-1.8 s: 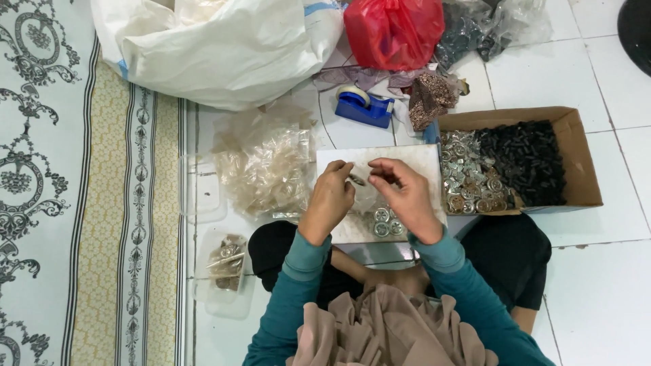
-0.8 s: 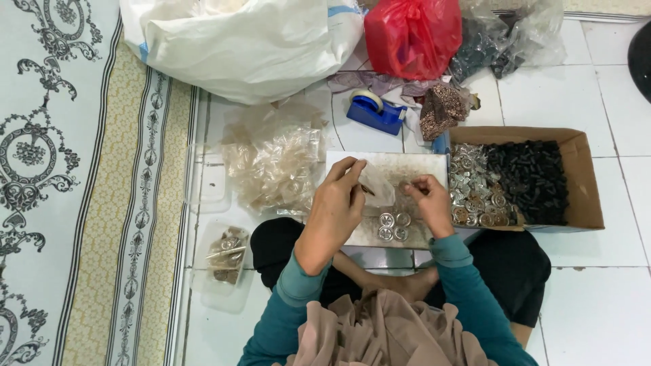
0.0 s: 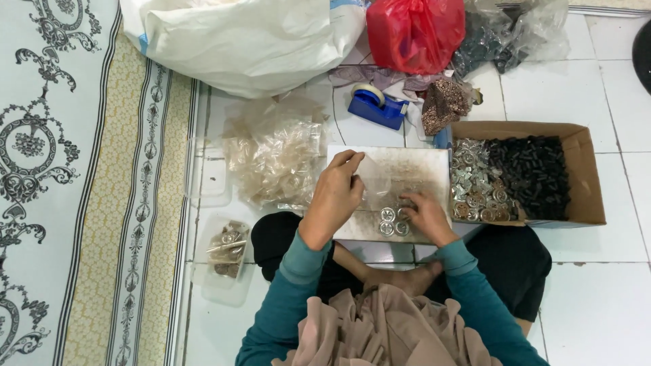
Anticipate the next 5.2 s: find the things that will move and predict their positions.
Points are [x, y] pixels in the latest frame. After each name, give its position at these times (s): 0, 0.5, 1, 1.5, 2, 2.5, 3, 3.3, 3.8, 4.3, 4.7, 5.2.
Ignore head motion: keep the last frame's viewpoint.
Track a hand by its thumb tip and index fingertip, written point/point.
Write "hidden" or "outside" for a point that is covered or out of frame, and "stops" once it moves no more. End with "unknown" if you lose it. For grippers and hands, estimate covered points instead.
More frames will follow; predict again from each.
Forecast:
round silver metal piece: [388, 215] [388, 215] [388, 215] [387, 215] [394, 205] [379, 161] hidden hidden hidden hidden hidden hidden
round silver metal piece: [387, 228] [387, 228] [387, 228] [387, 228] [387, 228] [387, 228] [387, 228] [387, 229] [395, 181] hidden hidden hidden
round silver metal piece: [402, 229] [402, 229] [402, 229] [402, 229] [402, 229] [402, 229] [402, 229] [402, 229] [402, 229] [402, 229] [403, 227] [390, 175]
right hand: [403, 210]/[401, 197] [409, 207]/[411, 200] [390, 174]/[391, 165] [389, 212]/[388, 200] [394, 207]/[396, 200] [385, 163]/[387, 154] [392, 207]/[390, 195] [388, 234]/[387, 222] [400, 186]/[407, 179] [397, 189]/[399, 179] [397, 232]/[399, 220] [391, 173]/[396, 166]

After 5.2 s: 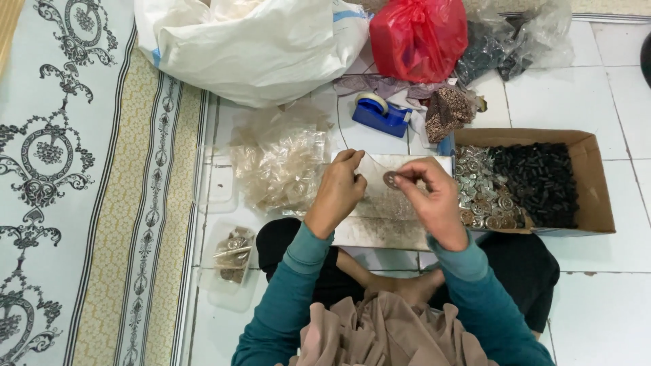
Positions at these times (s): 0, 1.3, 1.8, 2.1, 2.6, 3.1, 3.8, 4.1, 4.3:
small clear plastic bag: [378, 187] [373, 167] [381, 200] [380, 205] [399, 165] [389, 198] [386, 206] stops
left hand: [358, 178]/[362, 151] [313, 187]/[313, 171] [350, 220]/[341, 186] [365, 236]/[379, 211] [377, 160]/[395, 147] [366, 219]/[384, 208] [377, 221]/[377, 225] [372, 214]/[372, 220] [373, 215]/[372, 220]
right hand: [394, 178]/[398, 171] [380, 155]/[384, 152] [397, 224]/[388, 217] [397, 242]/[390, 235] [419, 155]/[416, 149] [407, 223]/[405, 218] [399, 218]/[397, 222] [397, 210]/[399, 212] [391, 203]/[402, 188]

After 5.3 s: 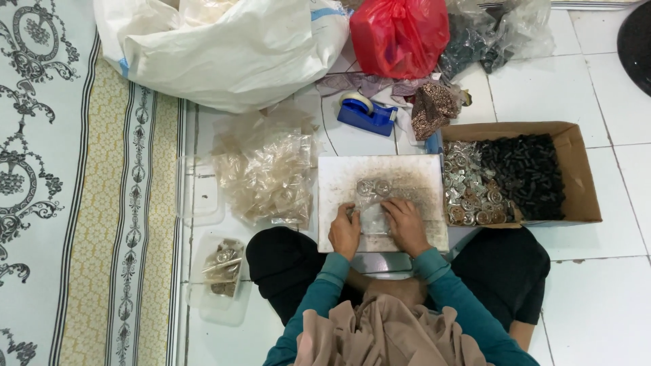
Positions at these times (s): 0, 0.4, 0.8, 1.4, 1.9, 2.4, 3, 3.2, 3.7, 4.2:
left hand: [357, 211]/[354, 208] [368, 235]/[374, 210] [362, 227]/[371, 207] [354, 222]/[358, 194] [367, 207]/[374, 190] [388, 234]/[392, 216] [362, 221]/[359, 199] [383, 233]/[382, 209] [380, 238]/[379, 218] [374, 231]/[373, 224]
right hand: [385, 213]/[380, 203] [380, 227]/[381, 210] [371, 239]/[372, 212] [379, 213]/[388, 192] [389, 252]/[387, 244] [390, 259]/[387, 252] [377, 207]/[380, 193] [380, 206]/[384, 190] [382, 221]/[383, 207] [388, 227]/[390, 223]

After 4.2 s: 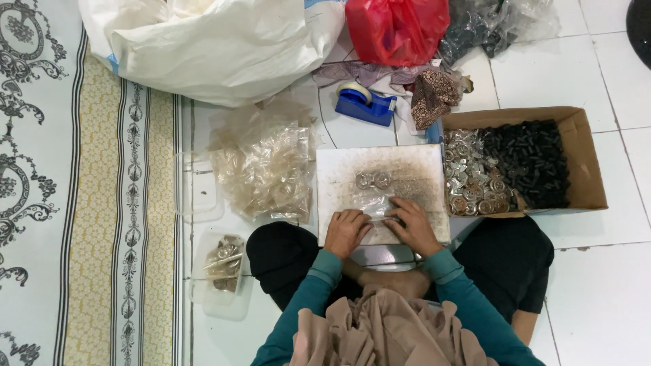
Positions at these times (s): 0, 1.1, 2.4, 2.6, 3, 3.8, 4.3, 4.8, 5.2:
left hand: [371, 226]/[369, 218] [359, 204]/[363, 198] [355, 205]/[359, 201] [353, 206]/[359, 202] [358, 210]/[358, 203] [360, 207]/[355, 205] [364, 211]/[361, 205] [363, 204]/[352, 207] [362, 204]/[362, 199]
right hand: [385, 221]/[386, 217] [387, 201]/[391, 198] [389, 202]/[391, 200] [391, 201]/[389, 198] [387, 209]/[387, 199] [392, 204]/[392, 198] [390, 207]/[390, 198] [392, 197]/[393, 195] [392, 197]/[394, 193]

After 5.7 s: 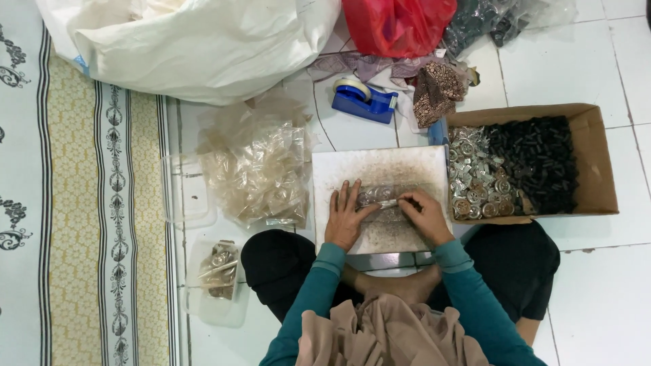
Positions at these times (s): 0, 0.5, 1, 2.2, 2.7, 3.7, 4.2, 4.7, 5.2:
left hand: [361, 210]/[378, 203] [363, 213]/[379, 207] [364, 213]/[379, 207] [357, 222]/[372, 210] [361, 220]/[371, 211] [359, 223]/[372, 211] [357, 224]/[371, 209] [361, 211]/[374, 203] [362, 211]/[375, 204]
right hand: [399, 203]/[400, 199] [410, 191]/[412, 194] [388, 203]/[391, 201] [400, 119]/[403, 114] [390, 107]/[389, 97] [401, 106]/[396, 109] [401, 122]/[402, 121] [393, 162]/[394, 156] [389, 206]/[388, 195]

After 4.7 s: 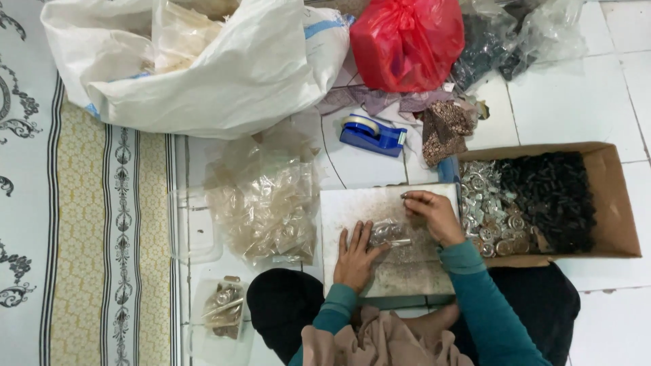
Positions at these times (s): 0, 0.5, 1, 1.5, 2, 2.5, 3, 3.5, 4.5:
small clear plastic bag: [390, 235] [386, 240] [385, 248] [390, 244] [379, 249] [325, 288] [238, 344] [209, 350] [227, 358]
left hand: [374, 251]/[387, 244] [375, 251]/[388, 244] [372, 252]/[385, 244] [372, 252]/[384, 244] [371, 256]/[381, 249] [337, 274]/[304, 266] [264, 312]/[242, 307] [231, 337]/[209, 343] [426, 298]/[441, 289]
right hand: [407, 204]/[407, 197] [403, 248]/[402, 236] [392, 250]/[389, 233] [392, 242]/[406, 217] [387, 233]/[399, 226] [346, 262]/[353, 252] [270, 312]/[266, 285] [249, 337]/[234, 324] [443, 294]/[439, 279]

